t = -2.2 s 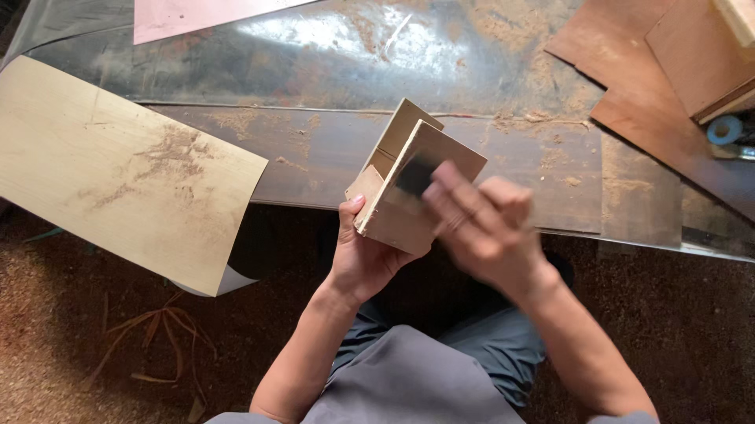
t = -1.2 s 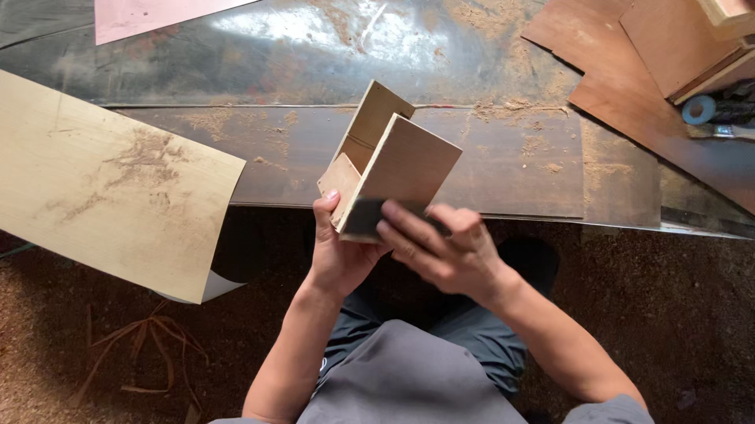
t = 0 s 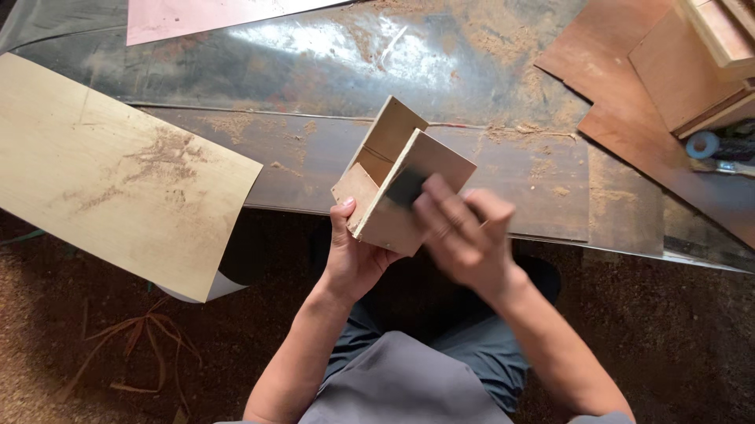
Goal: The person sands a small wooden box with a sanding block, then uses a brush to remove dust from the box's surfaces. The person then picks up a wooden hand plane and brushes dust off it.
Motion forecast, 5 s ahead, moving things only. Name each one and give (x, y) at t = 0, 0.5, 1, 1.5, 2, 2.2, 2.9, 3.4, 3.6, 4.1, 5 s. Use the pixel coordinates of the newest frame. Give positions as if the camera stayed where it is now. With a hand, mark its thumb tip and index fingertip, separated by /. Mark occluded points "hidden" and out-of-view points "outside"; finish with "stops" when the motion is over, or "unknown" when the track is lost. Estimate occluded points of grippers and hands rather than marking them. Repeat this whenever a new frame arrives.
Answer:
small wooden box: (393, 177) (401, 181) (395, 184) (396, 180) (394, 173) (393, 181) (393, 168) (393, 161) (402, 181) stops
black sanding block: (419, 196) (438, 189) (443, 184) (406, 221) (401, 237) (451, 175) (403, 235) (405, 241) (465, 183) (475, 183) (454, 198)
right hand: (427, 218)/(425, 198) (446, 213)/(443, 192) (446, 222)/(441, 196) (419, 255)/(412, 226) (412, 264)/(399, 241) (453, 212)/(452, 186) (410, 257)/(401, 233) (415, 266)/(406, 246) (462, 215)/(463, 191) (476, 211)/(473, 188) (454, 230)/(453, 207)

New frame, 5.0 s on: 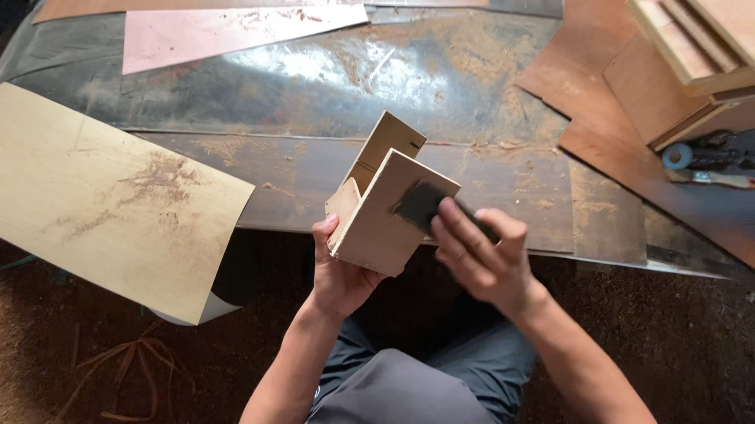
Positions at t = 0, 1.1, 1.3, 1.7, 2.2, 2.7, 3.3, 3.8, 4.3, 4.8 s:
black sanding block: (438, 213) (395, 261) (424, 219) (409, 236) (429, 193) (432, 202) (404, 238) (392, 260) (388, 268) (403, 241)
right hand: (439, 245)/(437, 222) (405, 288)/(397, 267) (429, 252)/(424, 236) (417, 263)/(406, 248) (433, 223)/(431, 204) (430, 228)/(429, 212) (406, 265)/(403, 242) (397, 285)/(391, 262) (398, 289)/(388, 271) (406, 268)/(403, 252)

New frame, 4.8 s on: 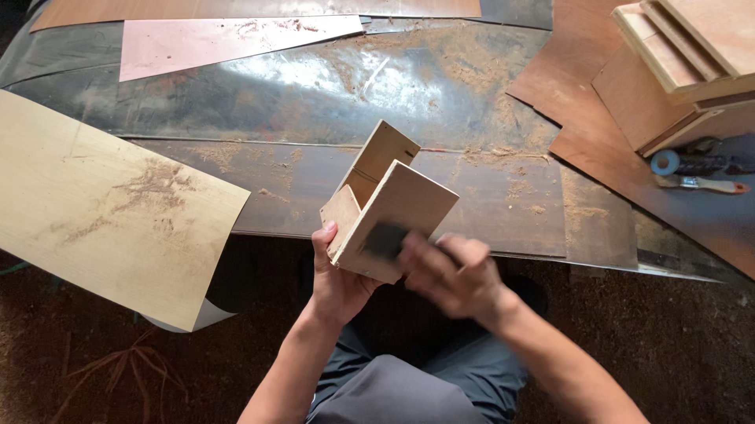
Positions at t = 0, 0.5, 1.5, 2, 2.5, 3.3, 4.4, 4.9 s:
black sanding block: (401, 245) (417, 237) (422, 229) (438, 241) stops
orange-handled paintbrush: (700, 183) (700, 183) (700, 183) (700, 183) (700, 183) (664, 190) (474, 254) (478, 248)
left hand: (324, 223)/(385, 221) (334, 226)/(381, 220) (348, 214)/(309, 200) (519, 259)/(523, 231) (661, 240)/(655, 220) (692, 173)/(688, 170) (457, 250)/(456, 224) (413, 259)/(385, 202)
right hand: (404, 272)/(401, 256) (415, 255)/(415, 242) (414, 231)/(428, 216) (579, 247)/(586, 232) (754, 234)/outside (718, 211)/(724, 182) (484, 251)/(476, 236) (478, 248)/(470, 234)

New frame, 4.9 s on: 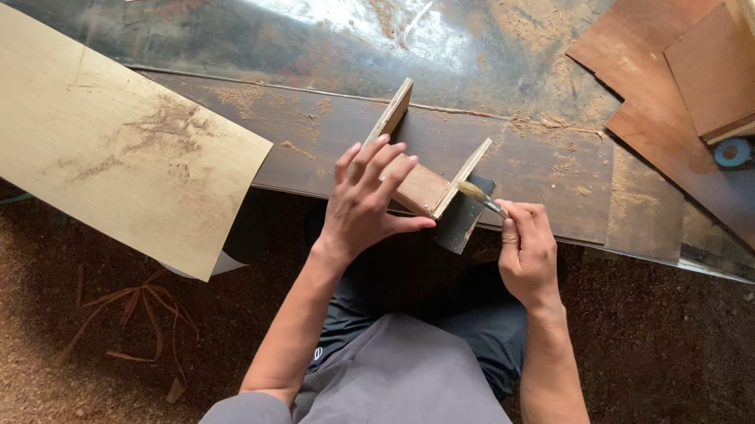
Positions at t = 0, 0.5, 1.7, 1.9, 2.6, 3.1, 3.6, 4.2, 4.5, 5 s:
small wooden box: (422, 165) (416, 164) (417, 151) (414, 148) (413, 142) (416, 140) (425, 140) (429, 141) stops
orange-handled paintbrush: (498, 208) (495, 210) (496, 201) (555, 138) (509, 215) (517, 187) (497, 198) (487, 195) (540, 149) (544, 132)
left hand: (435, 224)/(411, 160) (432, 226)/(426, 162) (403, 213)/(382, 143) (400, 208)/(379, 142) (395, 204)/(381, 139) (395, 197)/(385, 136) (405, 196)/(393, 135) (404, 198)/(400, 138) stops
right hand: (505, 219)/(499, 203) (509, 220)/(503, 204) (529, 222)/(532, 197) (580, 161)/(585, 154) (541, 225)/(542, 204) (562, 199)/(550, 185) (540, 204)/(531, 194) (537, 198)/(524, 192) (583, 163)/(571, 160) (589, 145)/(577, 138)

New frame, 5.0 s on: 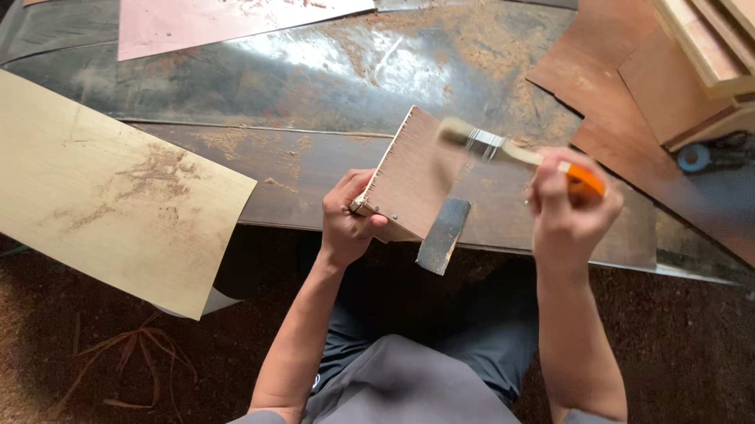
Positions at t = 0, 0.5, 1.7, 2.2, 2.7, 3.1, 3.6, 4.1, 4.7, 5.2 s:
orange-handled paintbrush: (521, 155) (515, 142) (500, 161) (490, 170) (499, 169) (513, 139) (521, 130) (508, 154) (533, 137) (522, 153)
left hand: (391, 219)/(385, 169) (391, 221)/(385, 169) (387, 224)/(383, 170) (386, 226)/(383, 170) (387, 228)/(382, 168) (386, 233)/(381, 169) (387, 235)/(383, 170) (387, 241)/(382, 174) (377, 229)/(375, 170) (371, 224)/(375, 171)
right hand: (549, 162)/(540, 157) (536, 152)/(528, 151) (524, 173)/(515, 172) (514, 181)/(507, 179) (527, 180)/(519, 173) (536, 155)/(530, 149) (542, 148)/(533, 148) (534, 172)/(527, 169) (558, 155)/(551, 151) (550, 169)/(539, 177)

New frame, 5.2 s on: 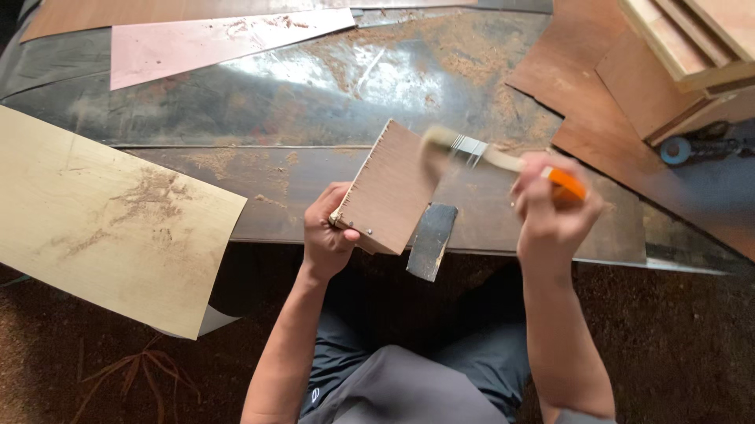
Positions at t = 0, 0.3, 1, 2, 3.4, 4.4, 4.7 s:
small wooden box: (390, 187) (389, 185) (386, 189) (384, 182) (386, 186) (397, 201) (373, 202)
orange-handled paintbrush: (504, 160) (502, 174) (510, 196) (459, 251) (469, 213) (451, 217) (516, 175)
left hand: (359, 234)/(365, 184) (356, 236)/(364, 186) (351, 236)/(362, 188) (344, 230)/(364, 182) (359, 239)/(360, 182) (373, 257)/(363, 195) (314, 227)/(342, 192)
right hand: (531, 174)/(521, 183) (533, 186)/(524, 188) (540, 199)/(533, 200) (491, 246)/(482, 237) (503, 219)/(493, 218) (486, 211)/(477, 213) (544, 178)/(530, 178)

